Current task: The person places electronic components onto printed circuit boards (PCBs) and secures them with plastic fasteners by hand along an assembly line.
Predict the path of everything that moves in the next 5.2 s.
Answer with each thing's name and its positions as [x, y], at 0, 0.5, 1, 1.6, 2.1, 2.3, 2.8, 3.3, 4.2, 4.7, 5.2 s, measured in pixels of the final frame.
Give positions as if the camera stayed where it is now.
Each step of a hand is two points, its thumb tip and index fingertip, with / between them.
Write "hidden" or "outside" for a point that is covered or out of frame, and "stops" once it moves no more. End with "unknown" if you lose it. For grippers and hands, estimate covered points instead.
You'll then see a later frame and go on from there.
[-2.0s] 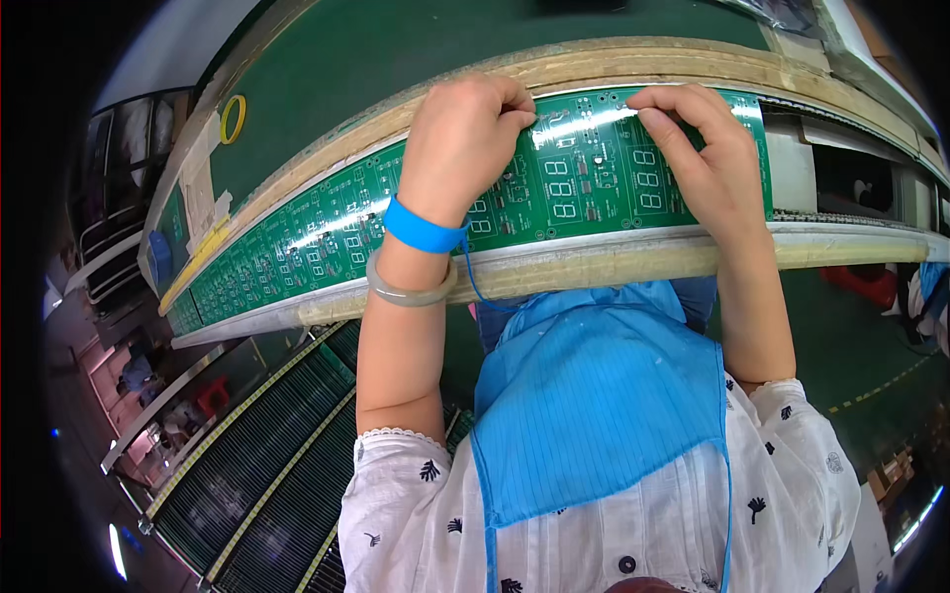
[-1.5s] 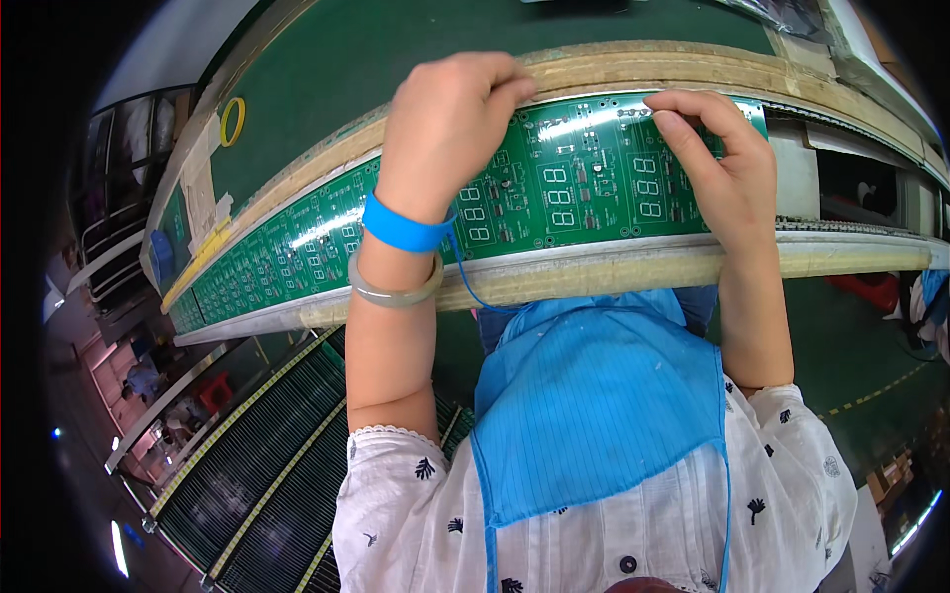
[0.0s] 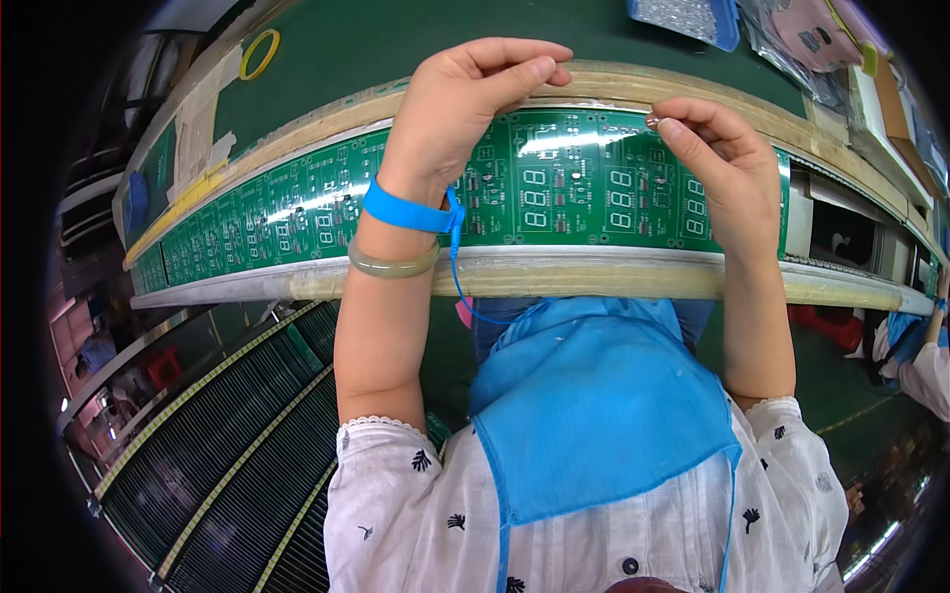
left hand: [549, 63]/[565, 50] [506, 88]/[519, 70] [506, 102]/[512, 81] [511, 103]/[518, 83] [519, 106]/[520, 80] [525, 107]/[528, 80] [535, 119]/[542, 98] [534, 121]/[544, 102] [537, 126]/[544, 107] outside outside
right hand: [664, 124]/[651, 102] [586, 112]/[579, 91] [572, 116]/[559, 100] [571, 114]/[558, 97] [565, 115]/[550, 98] [564, 122]/[554, 103] [577, 116]/[578, 86] [588, 109]/[587, 80] [634, 71]/[633, 43] [702, 22]/[701, 23] [703, 2]/outside

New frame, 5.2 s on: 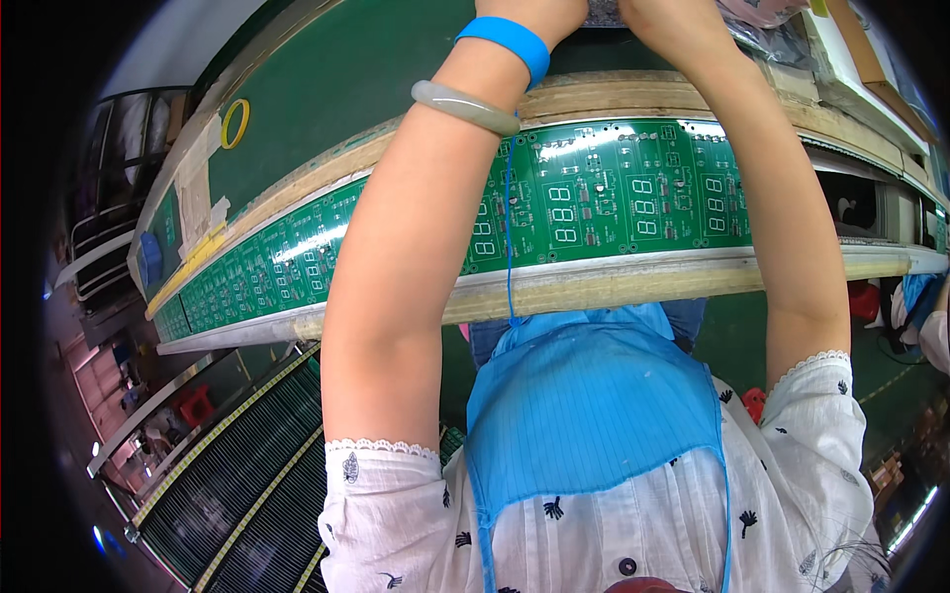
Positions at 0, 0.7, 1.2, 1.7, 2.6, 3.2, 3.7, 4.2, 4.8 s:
left hand: outside [421, 84]/[433, 71] [396, 126]/[405, 107] [407, 140]/[410, 123] [424, 143]/[427, 129] [433, 145]/[435, 129] [438, 148]/[439, 133] [455, 157]/[455, 142] [453, 161]/[454, 152]
right hand: outside [504, 88]/[492, 73] [463, 128]/[456, 114] [473, 145]/[450, 135] [483, 144]/[454, 135] [483, 145]/[458, 135] [485, 149]/[463, 134] [497, 119]/[493, 94] [497, 112]/[498, 93]

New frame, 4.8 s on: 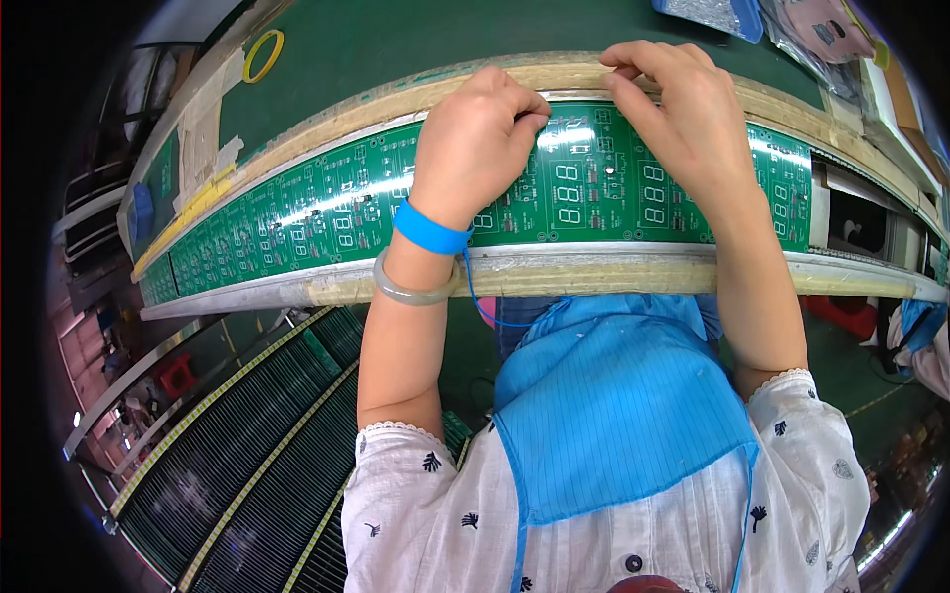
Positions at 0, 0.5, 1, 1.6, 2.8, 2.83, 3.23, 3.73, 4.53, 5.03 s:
green circuit board panel: [635, 173] [635, 173] [635, 171] [703, 177] [735, 184] stops
left hand: [538, 118]/[539, 109] [541, 119]/[540, 111] [549, 192]/[543, 157] [631, 204]/[645, 149] outside outside [625, 25]/[625, 14] [576, 72]/[578, 60] [574, 90]/[573, 73] [575, 91]/[575, 77]
right hand: [612, 76]/[611, 58] [660, 67]/[655, 43] [726, 70]/[724, 49] [758, 19]/[755, 12] outside outside [693, 50]/[667, 38] [646, 86]/[629, 70] [644, 116]/[622, 95] [638, 111]/[618, 94]

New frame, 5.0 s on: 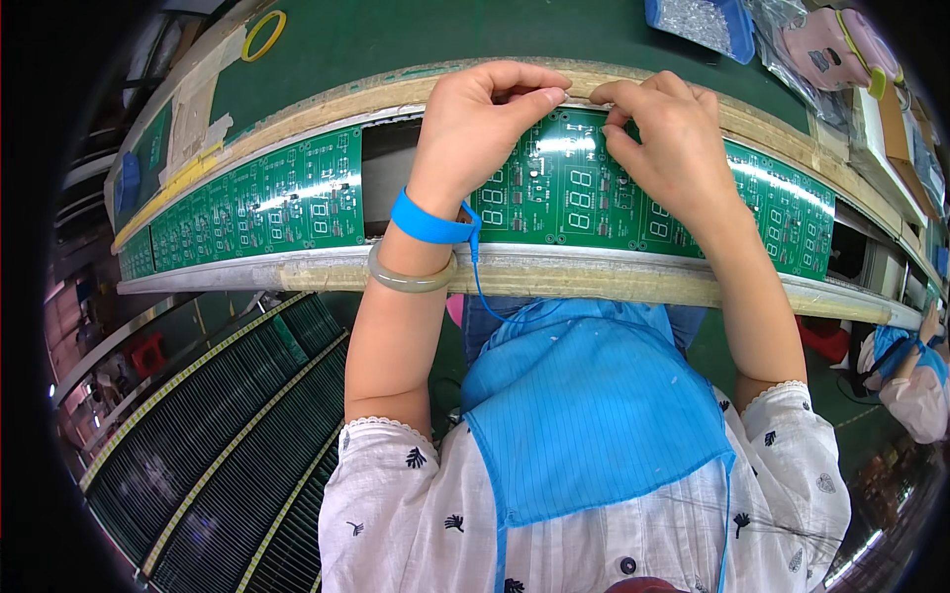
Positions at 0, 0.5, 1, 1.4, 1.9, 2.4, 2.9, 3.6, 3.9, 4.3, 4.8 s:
left hand: [558, 97]/[560, 83] [571, 106]/[575, 91] [580, 124]/[587, 106] [580, 123]/[588, 106] [582, 123]/[589, 107] [581, 124]/[585, 109] [583, 120]/[595, 104] [588, 118]/[587, 104] [692, 10]/[686, 5] [680, 5]/[677, 8] outside
right hand: [618, 121]/[601, 103] [616, 124]/[599, 101] [615, 131]/[602, 103] [614, 131]/[604, 104] [619, 128]/[611, 97] [686, 84]/[686, 51] [731, 66]/[736, 45] [736, 43]/[735, 29] [721, 27]/[714, 24] [717, 30]/[710, 28] [729, 12]/[720, 5]

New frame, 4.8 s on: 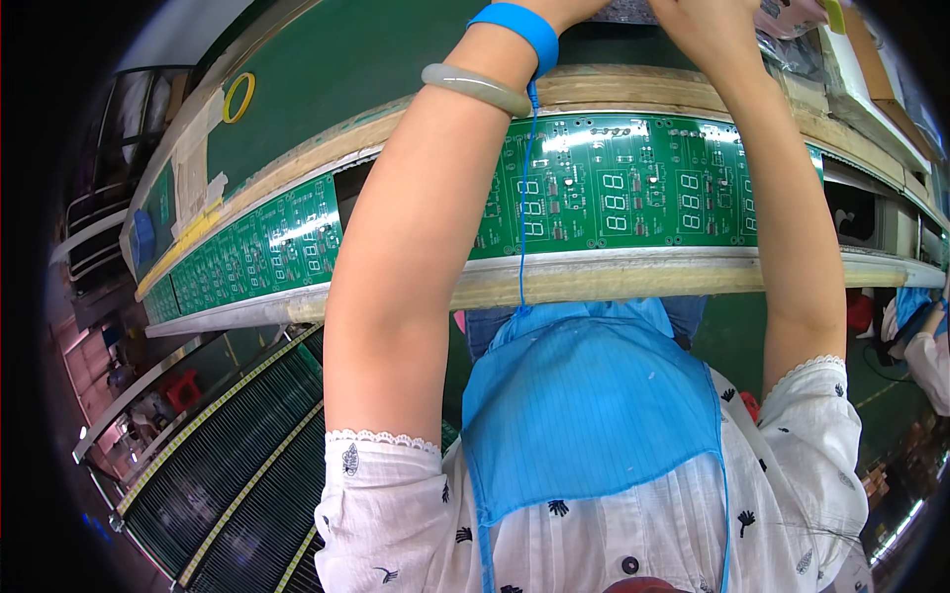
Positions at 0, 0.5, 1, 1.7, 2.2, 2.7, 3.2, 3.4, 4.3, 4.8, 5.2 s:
left hand: outside outside [467, 81]/[476, 69] [472, 111]/[481, 94] [474, 114]/[483, 97] [478, 114]/[485, 95] [504, 131]/[510, 114] [505, 135]/[512, 116] [506, 135]/[512, 120] [549, 88]/[547, 74] [596, 4]/[596, 4]
right hand: outside [625, 42]/[609, 23] [553, 93]/[546, 80] [539, 125]/[522, 109] [540, 132]/[517, 113] [535, 130]/[513, 112] [544, 116]/[540, 81] [545, 108]/[544, 74] [556, 102]/[552, 74] [649, 10]/outside [649, 13]/[641, 10]

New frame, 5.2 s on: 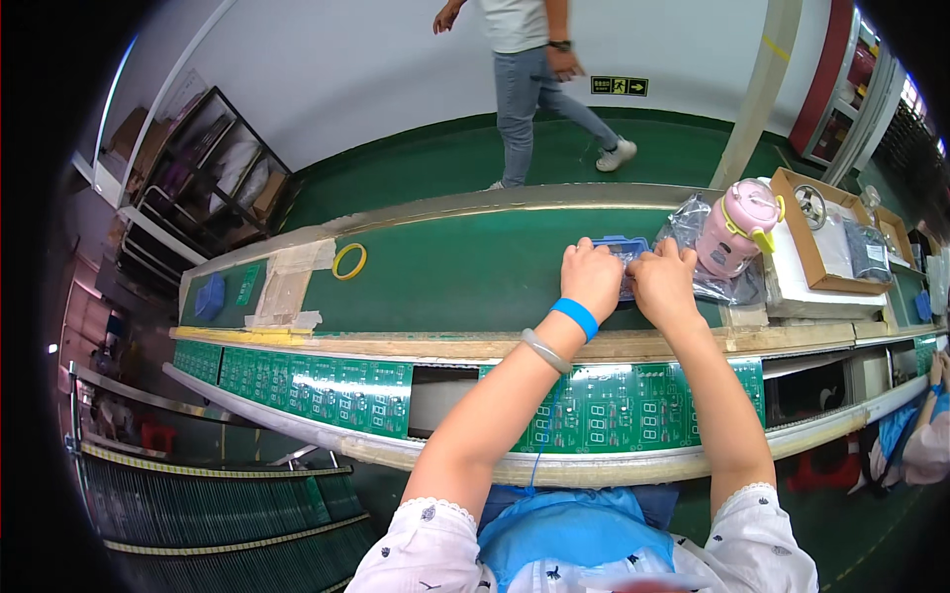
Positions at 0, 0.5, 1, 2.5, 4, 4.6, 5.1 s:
left hand: [608, 275]/[608, 274] [612, 272]/[611, 268] [620, 268]/[618, 263] [486, 345]/[492, 336] [489, 353]/[493, 344] [499, 365]/[498, 357] [499, 366]/[497, 359]
right hand: [640, 280]/[636, 278] [635, 268]/[635, 262] [655, 288]/[657, 280] [525, 355]/[526, 349] [514, 366]/[518, 360] [524, 359]/[528, 346] [533, 356]/[540, 342]

